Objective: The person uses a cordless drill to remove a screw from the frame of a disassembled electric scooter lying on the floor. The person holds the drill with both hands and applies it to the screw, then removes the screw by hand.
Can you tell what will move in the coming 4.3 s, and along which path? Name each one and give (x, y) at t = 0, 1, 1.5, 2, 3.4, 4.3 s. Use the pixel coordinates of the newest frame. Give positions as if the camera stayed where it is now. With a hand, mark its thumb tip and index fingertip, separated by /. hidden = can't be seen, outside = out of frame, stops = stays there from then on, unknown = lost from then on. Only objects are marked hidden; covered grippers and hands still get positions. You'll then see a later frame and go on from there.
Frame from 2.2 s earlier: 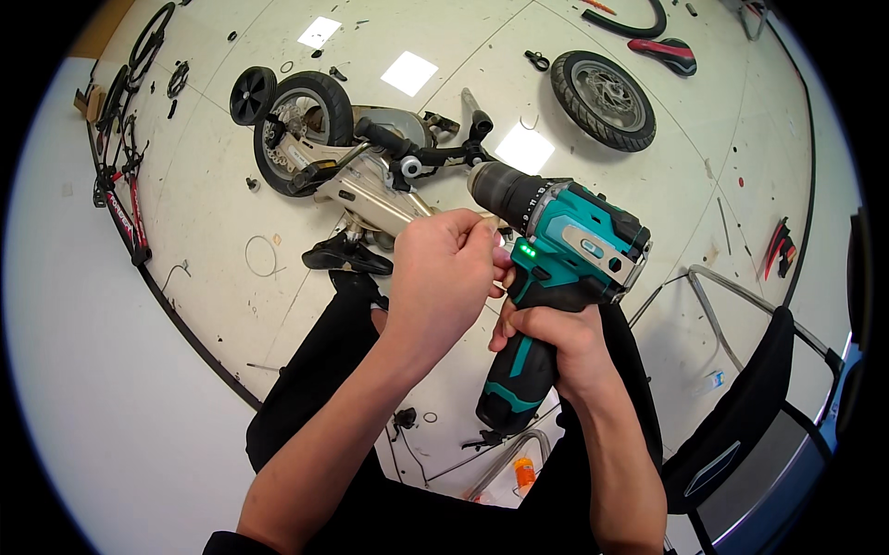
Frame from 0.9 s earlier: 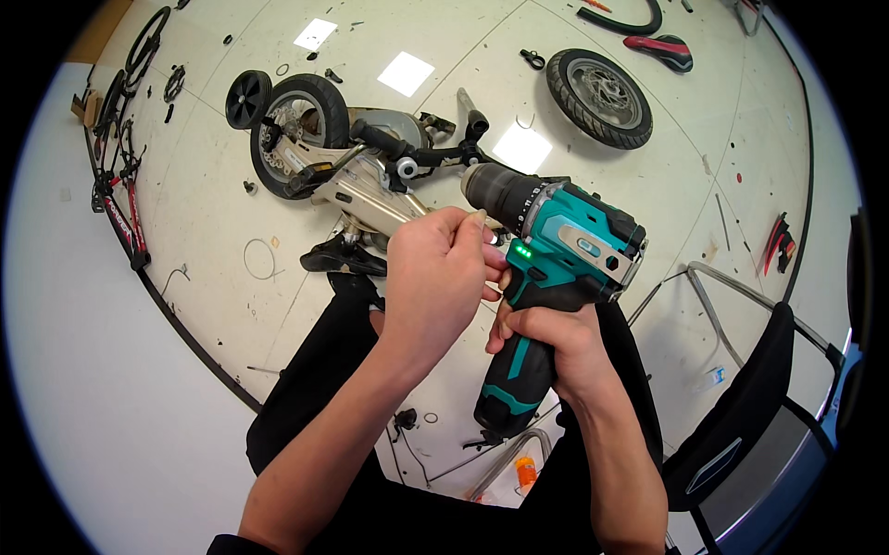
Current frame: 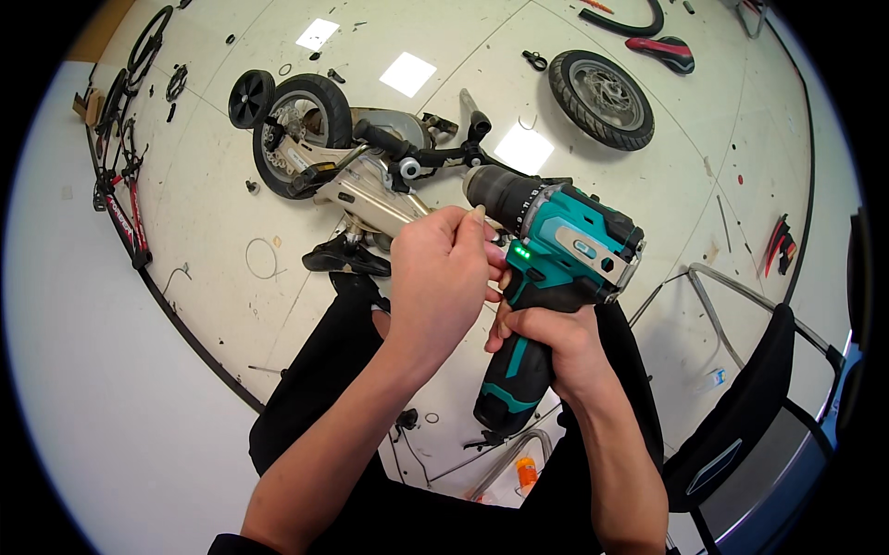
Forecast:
teal and black cordless drill: (553, 264) (573, 261) (576, 261) (578, 261) (604, 300) (606, 296)
left hand: (479, 210)/(492, 239) (502, 242)/(515, 237) (505, 250)/(518, 244) (492, 229)/(492, 224) (553, 241)/(545, 220) (524, 216)/(536, 251)
right hand: (516, 321)/(501, 295) (539, 316)/(517, 279) (544, 312)/(518, 277) (557, 320)/(523, 280) (575, 387)/(535, 328) (553, 347)/(544, 298)

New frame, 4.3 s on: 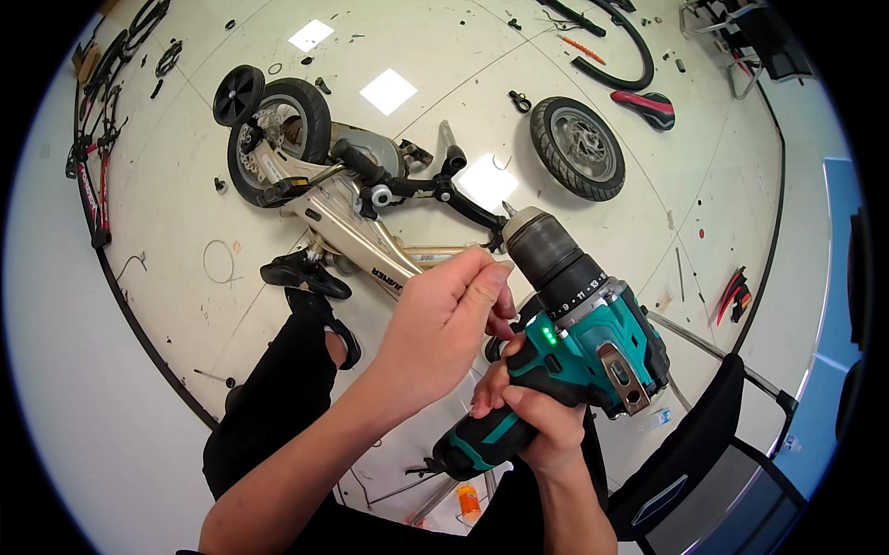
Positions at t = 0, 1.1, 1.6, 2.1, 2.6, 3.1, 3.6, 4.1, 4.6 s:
teal and black cordless drill: (567, 350) (554, 343) (556, 344) (551, 343) (548, 342) stops
left hand: (498, 269)/(505, 302) (494, 280)/(487, 307) (494, 282)/(485, 297) (487, 294)/(474, 300) (489, 311)/(478, 304) (491, 298)/(474, 304) (489, 291)/(477, 299) (487, 288)/(470, 303) (488, 288)/(470, 303)
right hand: (514, 394)/(506, 345) (508, 393)/(496, 347) (511, 392)/(499, 347) (505, 392)/(493, 350) (501, 390)/(484, 353) (497, 392)/(479, 356) (496, 393)/(478, 361) (491, 396)/(474, 382) (494, 394)/(478, 363)

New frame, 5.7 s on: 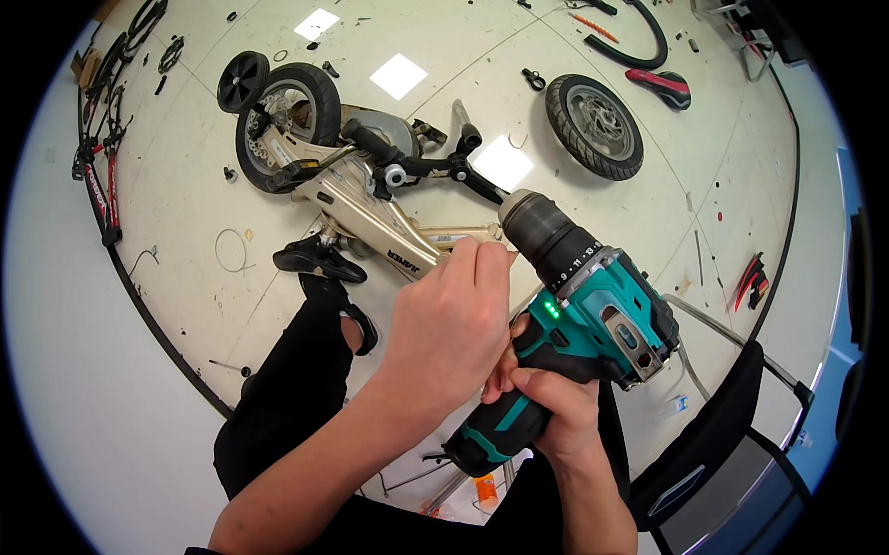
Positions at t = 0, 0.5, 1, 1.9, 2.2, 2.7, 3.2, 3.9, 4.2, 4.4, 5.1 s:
left hand: (504, 273)/(501, 267) (497, 276)/(498, 266) (495, 274)/(498, 262) (496, 275)/(497, 267) (496, 271)/(493, 268) (492, 263)/(485, 267) (494, 257)/(486, 266) (498, 248)/(501, 281) (498, 252)/(502, 283) stops
right hand: (521, 378)/(510, 333) (516, 375)/(503, 334) (517, 378)/(508, 332) (522, 378)/(505, 337) (523, 377)/(507, 337) (521, 375)/(506, 335) (524, 376)/(510, 333) (525, 377)/(507, 334) (524, 373)/(504, 363) (522, 370)/(502, 381) (522, 377)/(507, 331)

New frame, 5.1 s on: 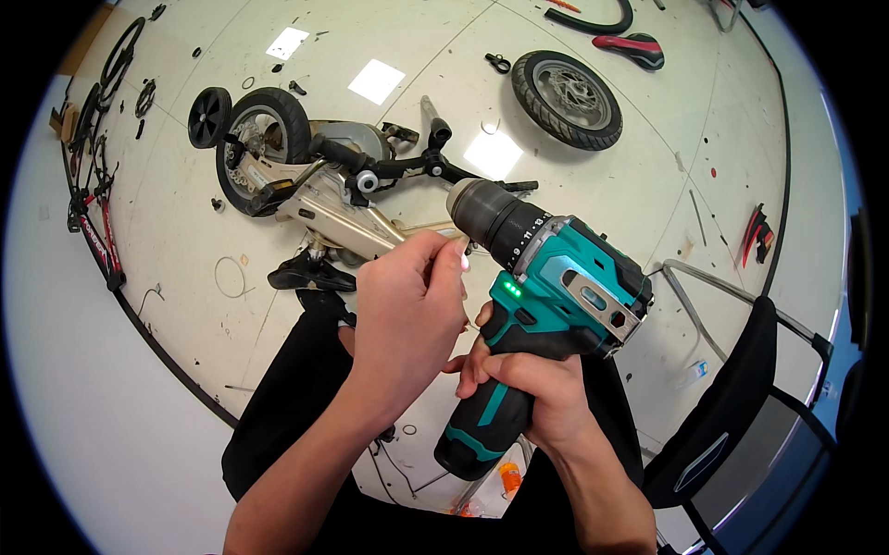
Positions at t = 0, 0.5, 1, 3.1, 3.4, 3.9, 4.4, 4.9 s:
left hand: (459, 247)/(464, 273) (452, 247)/(455, 271) (450, 237)/(463, 265) (460, 234)/(476, 272) (458, 233)/(474, 271) (451, 231)/(464, 262) stops

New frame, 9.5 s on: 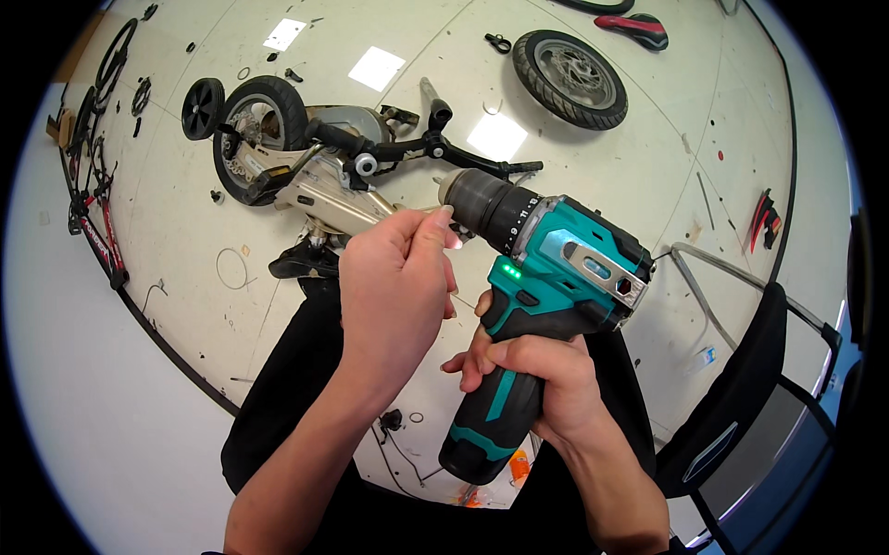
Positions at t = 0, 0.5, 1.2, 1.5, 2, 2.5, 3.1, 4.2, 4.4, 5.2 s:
left hand: (445, 215)/(455, 250) (456, 229)/(460, 264) (453, 237)/(447, 268) (452, 239)/(450, 269) (457, 239)/(452, 269) (460, 239)/(451, 269) (461, 241)/(453, 266) (459, 234)/(450, 248) (457, 236)/(457, 258) (456, 238)/(449, 277)
right hand: (505, 350)/(479, 305) (511, 352)/(487, 303) (505, 351)/(483, 305) (507, 355)/(482, 310) (502, 357)/(480, 310) (502, 352)/(480, 307) (494, 354)/(475, 327) (506, 349)/(482, 308) stops

